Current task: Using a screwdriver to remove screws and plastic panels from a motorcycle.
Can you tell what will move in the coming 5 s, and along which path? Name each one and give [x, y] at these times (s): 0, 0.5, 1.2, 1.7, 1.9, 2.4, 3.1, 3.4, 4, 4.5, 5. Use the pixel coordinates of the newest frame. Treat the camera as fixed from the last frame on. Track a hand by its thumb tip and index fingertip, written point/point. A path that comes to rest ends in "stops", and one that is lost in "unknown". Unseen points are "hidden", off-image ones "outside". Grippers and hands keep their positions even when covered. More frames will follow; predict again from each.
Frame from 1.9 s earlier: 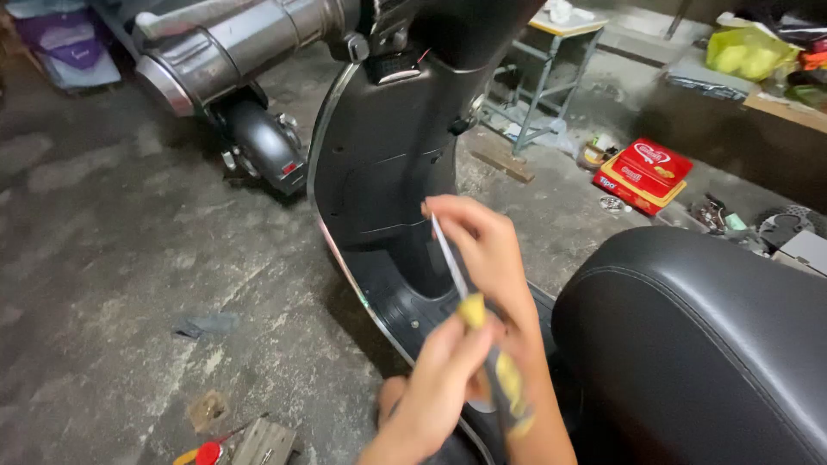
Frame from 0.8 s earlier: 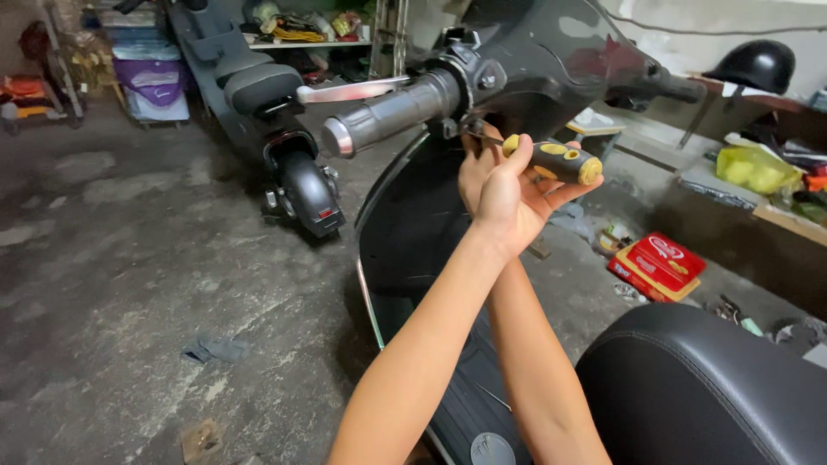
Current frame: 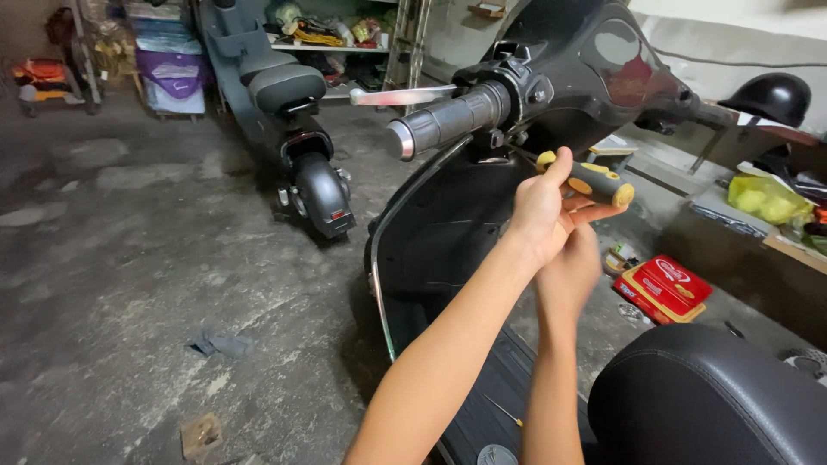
large yellow and black screwdriver: [569, 171] [575, 181] [594, 185] [583, 169] [583, 174] [577, 177] [563, 179] [566, 188] [584, 178] [590, 183] [582, 182]
left hand: [562, 151]/[592, 167] [593, 147]/[604, 181] [554, 187]/[597, 211] [589, 182]/[614, 171] [592, 183]/[606, 183] [576, 188]/[597, 188] [568, 181]/[590, 189] [569, 180]/[594, 181] [477, 195]/[448, 153] [479, 201]/[454, 162] [480, 199]/[453, 163]

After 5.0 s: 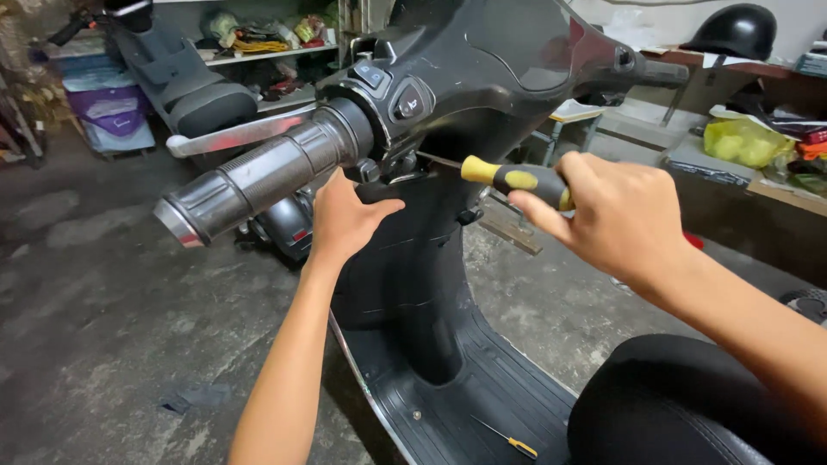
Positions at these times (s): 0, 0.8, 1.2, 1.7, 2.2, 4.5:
large yellow and black screwdriver: [491, 173] [490, 169] [495, 177] [484, 179] [482, 183] outside
left hand: [401, 203]/[366, 170] [404, 205]/[369, 173] [403, 206]/[369, 175] [405, 205]/[368, 156] [402, 204]/[371, 157] outside/[452, 453]
right hand: [527, 216]/[562, 182] [526, 201]/[549, 158] [529, 212]/[567, 191] [531, 215]/[529, 176] [511, 217]/[526, 169] outside

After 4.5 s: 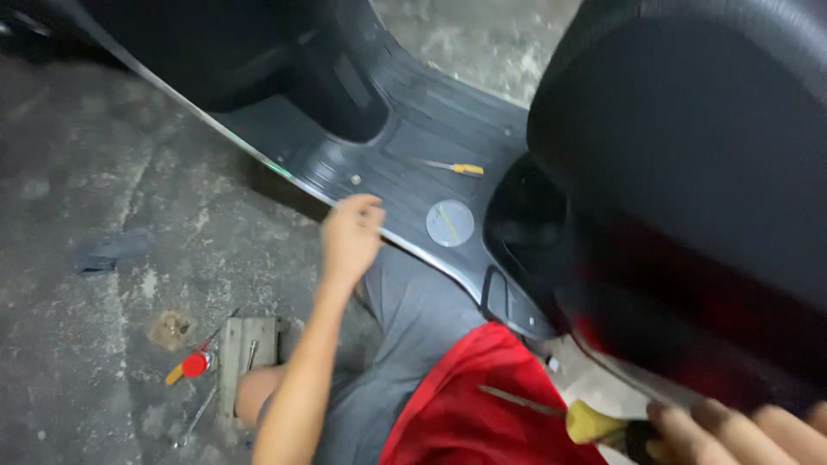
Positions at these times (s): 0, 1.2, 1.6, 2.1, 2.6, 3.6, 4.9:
large yellow and black screwdriver: [592, 424] [467, 334] [445, 295] [437, 306] [432, 309] [209, 77] [137, 29]
small metal screw: hidden hidden [332, 250] [306, 274] [304, 287] outside hidden
left hand: [377, 210]/[374, 197] [410, 237]/[406, 241] [324, 265]/[331, 258] [295, 273]/[303, 269] [297, 282]/[308, 281] outside outside
right hand: [720, 402]/[727, 365] [487, 363]/[486, 343] [463, 329]/[474, 295] [459, 335]/[466, 301] [454, 336]/[461, 302] [247, 130]/[273, 84] [160, 88]/[168, 28]

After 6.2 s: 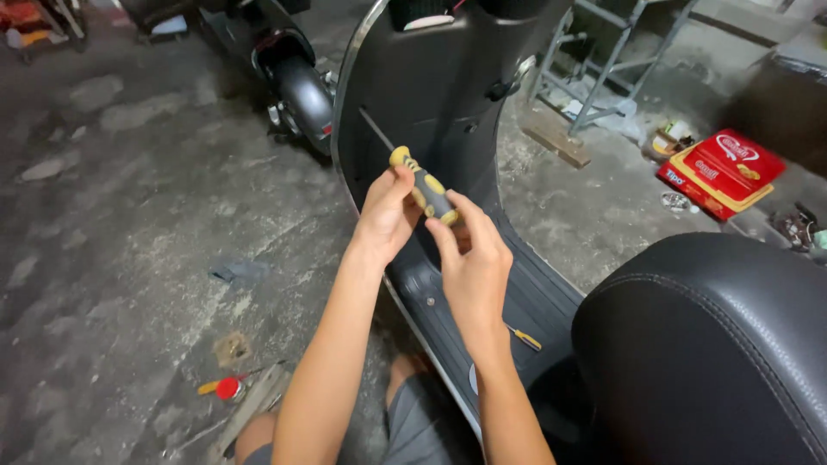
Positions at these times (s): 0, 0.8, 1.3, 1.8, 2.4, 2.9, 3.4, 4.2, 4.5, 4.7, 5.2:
left hand: [402, 164]/[418, 168] [408, 181]/[429, 170] [408, 181]/[430, 179] [401, 175]/[420, 172] [367, 145]/[349, 94] [371, 142]/[346, 92] [371, 142]/[347, 90] [398, 173]/[425, 166] [376, 166]/[402, 169] [372, 135]/[337, 103] [392, 142]/[357, 84]
right hand: [431, 219]/[459, 189] [447, 216]/[447, 226] [435, 222]/[452, 223] [429, 222]/[452, 206] [425, 220]/[445, 204] [434, 218]/[456, 184] [423, 218]/[451, 184] [427, 205]/[453, 196] [432, 225]/[444, 192] [444, 229]/[447, 194] [440, 202]/[455, 194]

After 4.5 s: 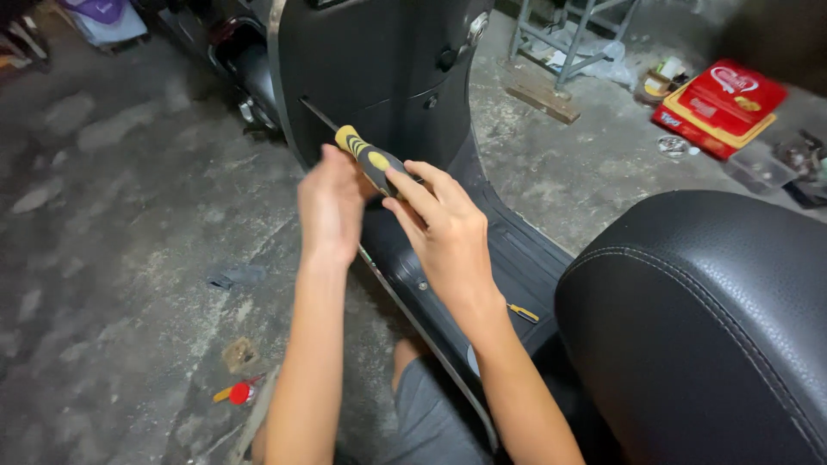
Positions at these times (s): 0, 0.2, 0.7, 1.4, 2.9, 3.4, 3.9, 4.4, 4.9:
large yellow and black screwdriver: [353, 142] [362, 142] [367, 144] [355, 143] [333, 145] [335, 144] [342, 148] [438, 231] [308, 431]
left hand: [326, 146]/[358, 145] [321, 110]/[273, 79] [344, 115]/[293, 54] [339, 120]/[293, 59] [329, 123]/[277, 59] [330, 120]/[266, 55] [331, 124]/[279, 59] [343, 184]/[362, 184] [320, 441]/[327, 436]
right hand: [390, 205]/[394, 167] [404, 208]/[399, 169] [397, 179]/[414, 166] [383, 186]/[396, 152] [345, 181]/[368, 144] [349, 184]/[359, 146] [352, 175]/[375, 147] [437, 284]/[467, 261] [476, 400]/[482, 386]

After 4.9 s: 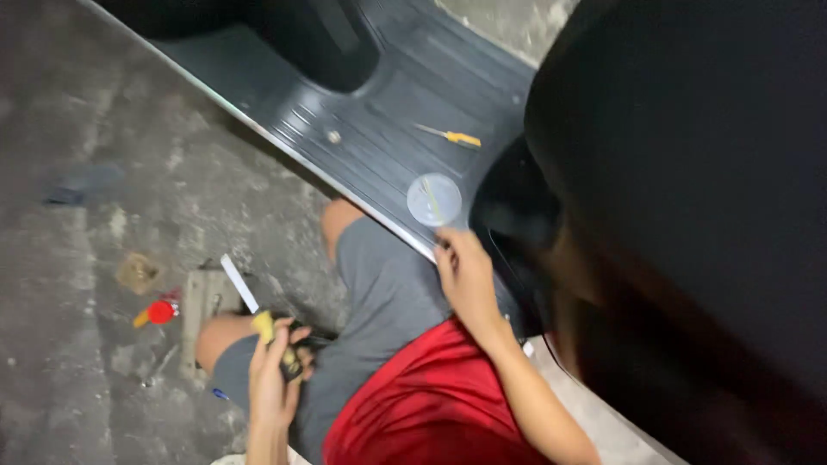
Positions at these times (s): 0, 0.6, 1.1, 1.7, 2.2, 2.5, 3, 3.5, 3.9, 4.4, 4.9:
large yellow and black screwdriver: [265, 325] [298, 337] [303, 332] [352, 330] [355, 342] [348, 348] [344, 351] [330, 237] [251, 104] [212, 76] [177, 35]
small metal screw: hidden hidden hidden hidden [377, 233] [370, 239] [369, 235] [237, 130] outside outside hidden
left hand: [281, 332]/[290, 323] [316, 343]/[317, 332] [322, 340]/[321, 329] [367, 360]/[365, 337] [353, 379]/[342, 346] [345, 383]/[334, 350] [342, 390]/[349, 354] [337, 254]/[364, 238] [255, 92]/[281, 86] [226, 59]/[249, 57] [175, 31]/[221, 37]
right hand: [435, 252]/[440, 237] [427, 192]/[428, 185] [430, 201]/[434, 198] [402, 209]/[403, 203] [389, 227]/[384, 222] [381, 232]/[374, 229] [375, 240]/[361, 220] [245, 147]/[246, 141] [156, 21]/outside outside [243, 1]/outside

